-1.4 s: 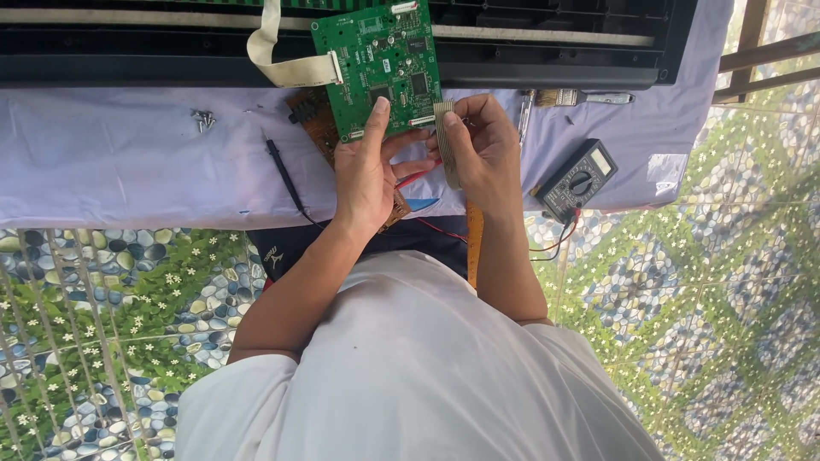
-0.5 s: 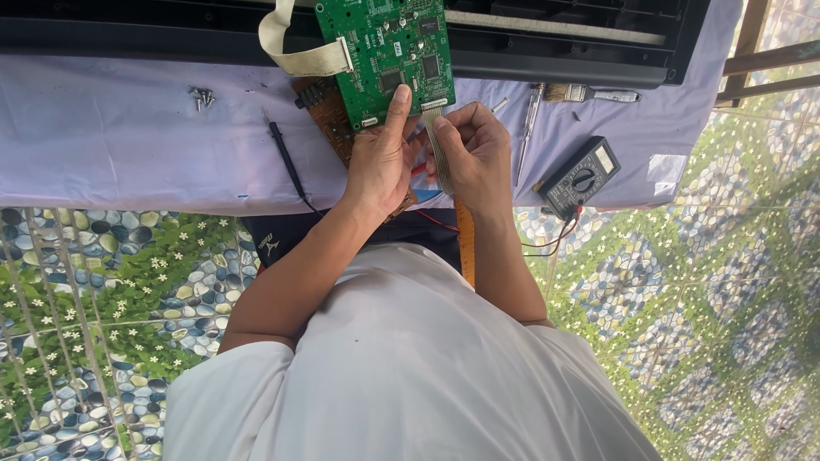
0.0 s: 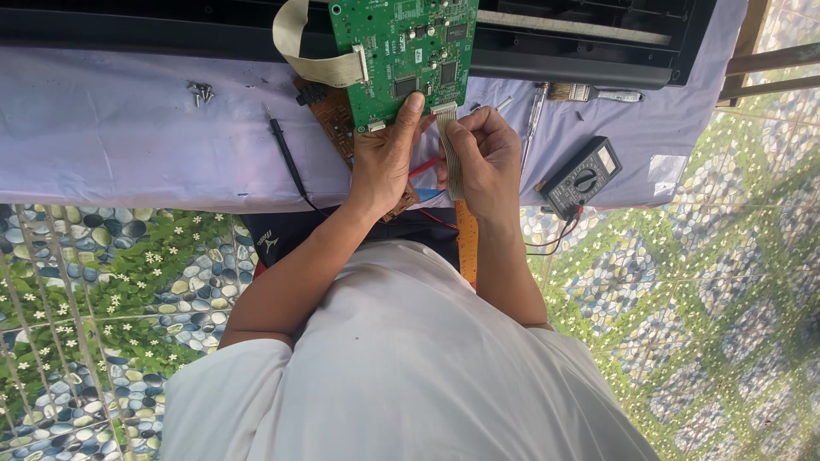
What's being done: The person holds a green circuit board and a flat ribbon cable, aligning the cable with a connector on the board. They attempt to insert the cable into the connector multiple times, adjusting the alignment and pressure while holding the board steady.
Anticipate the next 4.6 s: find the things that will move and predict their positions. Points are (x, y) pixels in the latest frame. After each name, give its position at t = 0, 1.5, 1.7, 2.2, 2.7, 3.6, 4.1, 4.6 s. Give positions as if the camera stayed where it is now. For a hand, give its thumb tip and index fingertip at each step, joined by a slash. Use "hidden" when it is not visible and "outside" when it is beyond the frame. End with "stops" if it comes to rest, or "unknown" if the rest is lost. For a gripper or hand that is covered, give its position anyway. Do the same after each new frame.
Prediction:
green circuit board: (405, 59) (424, 76) (424, 75) (423, 77) stops
left hand: (422, 101)/(416, 81) (428, 116)/(426, 96) stops

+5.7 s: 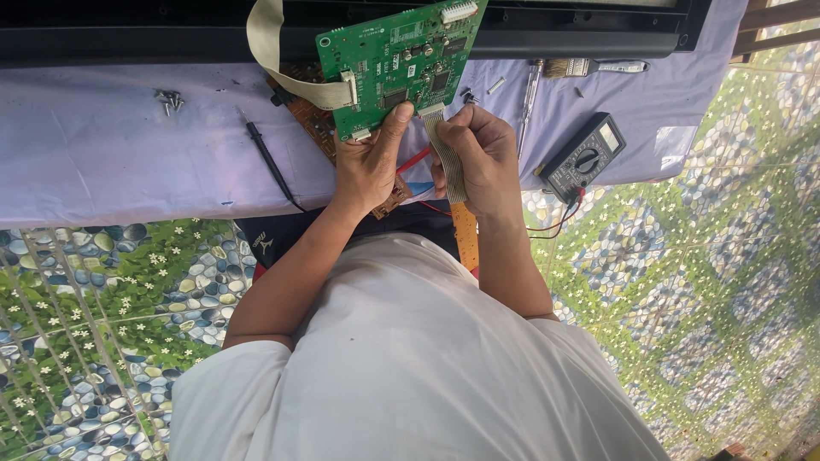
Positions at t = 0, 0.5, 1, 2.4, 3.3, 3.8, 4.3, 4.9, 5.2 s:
right hand: (443, 126)/(442, 140) (442, 126)/(442, 139) (445, 125)/(445, 137) (446, 128)/(449, 139) (447, 135)/(451, 117) (443, 132)/(443, 124) (439, 130)/(439, 133) stops

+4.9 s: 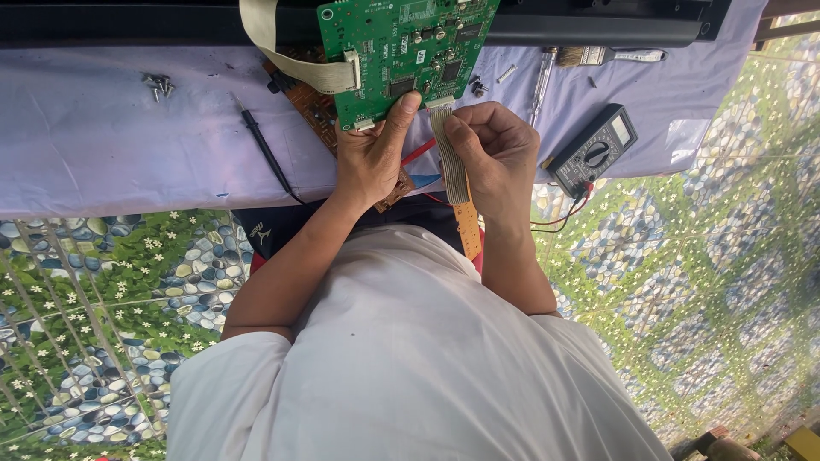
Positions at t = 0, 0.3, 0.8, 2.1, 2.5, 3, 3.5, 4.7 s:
green circuit board: (406, 54) (406, 55) (408, 55) (425, 61) stops
grey striped flat ribbon cable: (450, 152) (449, 153) (451, 153) (462, 155) (466, 156) (469, 156) (463, 157) (460, 155)
left hand: (416, 99)/(409, 74) (417, 99)/(409, 74) (416, 99)/(412, 77) (420, 110)/(420, 90) (421, 108)/(423, 89) (421, 111)/(423, 91) (422, 107)/(422, 87) (422, 107)/(422, 85)

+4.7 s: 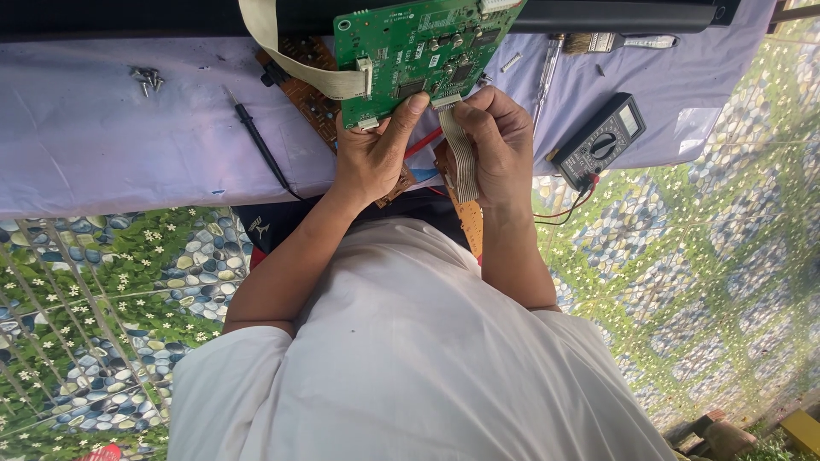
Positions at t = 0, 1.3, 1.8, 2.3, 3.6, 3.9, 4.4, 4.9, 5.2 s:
grey striped flat ribbon cable: (461, 150) (463, 152) (463, 153) (462, 151) (434, 158) (456, 155) (461, 155) (469, 160) (469, 158)
left hand: (422, 100)/(421, 77) (424, 105)/(424, 90) (423, 105)/(424, 91) (423, 104)/(424, 88) (424, 104)/(429, 96) (424, 106)/(424, 92) (423, 105)/(419, 103) (422, 103)/(419, 92) (421, 103)/(419, 95)
right hand: (459, 105)/(460, 119) (457, 108)/(463, 127) (459, 109)/(461, 127) (460, 107)/(462, 128) (436, 131)/(430, 125) (459, 130)/(453, 144) (468, 138)/(449, 144) (476, 141)/(458, 171) (484, 139)/(454, 161)

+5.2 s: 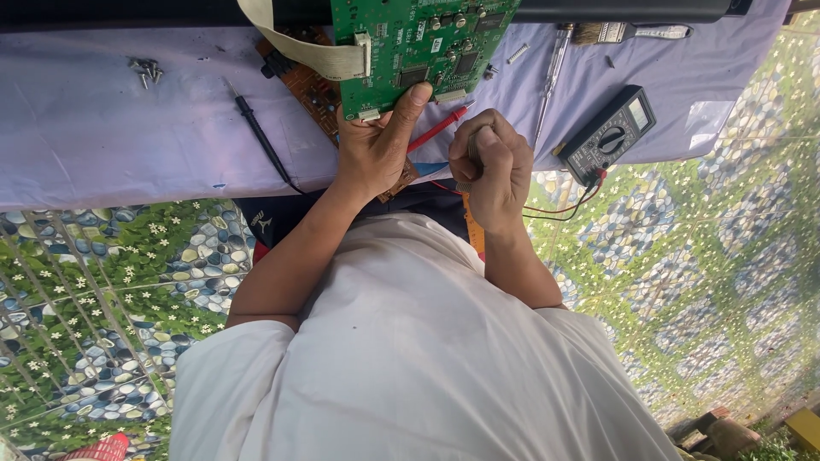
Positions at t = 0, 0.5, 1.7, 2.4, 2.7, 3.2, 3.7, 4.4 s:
grey striped flat ribbon cable: (474, 150) (483, 152) (482, 145) (463, 150) (456, 146) stops
left hand: (425, 93)/(423, 85) (425, 93)/(416, 108) (424, 90)/(420, 93) (421, 88)/(408, 115) (423, 87)/(420, 91) (425, 87)/(421, 82) (426, 87)/(425, 87) (427, 89)/(427, 77)
right hand: (490, 130)/(458, 153) (508, 123)/(470, 172) (512, 118)/(463, 147) (470, 113)/(447, 142) (454, 110)/(435, 141) stops

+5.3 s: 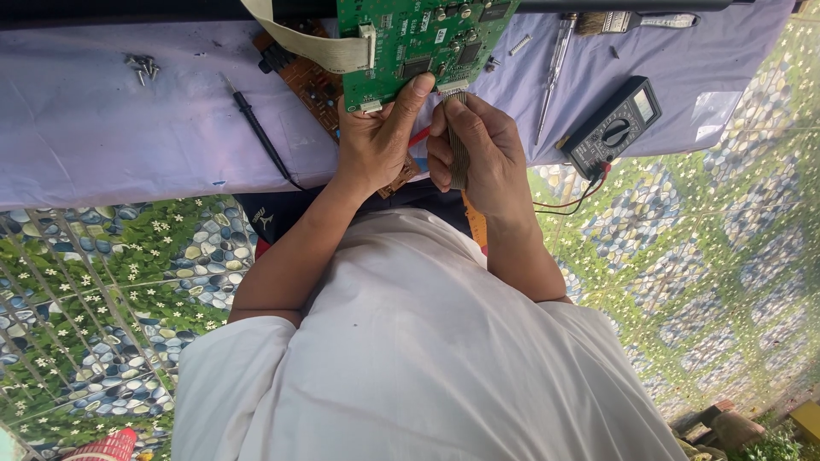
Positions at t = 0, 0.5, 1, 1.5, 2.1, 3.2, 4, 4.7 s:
grey striped flat ribbon cable: (457, 141) (460, 142) (465, 143) (466, 143) (466, 143) (476, 148) (467, 150) (456, 151)
left hand: (427, 86)/(430, 79) (428, 87)/(432, 82) (431, 89)/(432, 79) (430, 88)/(430, 97) (429, 88)/(433, 88) (424, 86)/(419, 65) (423, 86)/(420, 67) (422, 84)/(422, 73)
right hand: (454, 102)/(437, 132) (452, 101)/(435, 135) (456, 102)/(438, 135) (460, 103)/(437, 131) (456, 104)/(436, 135) (485, 125)/(467, 156) (483, 124)/(455, 158) (465, 131)/(448, 153)

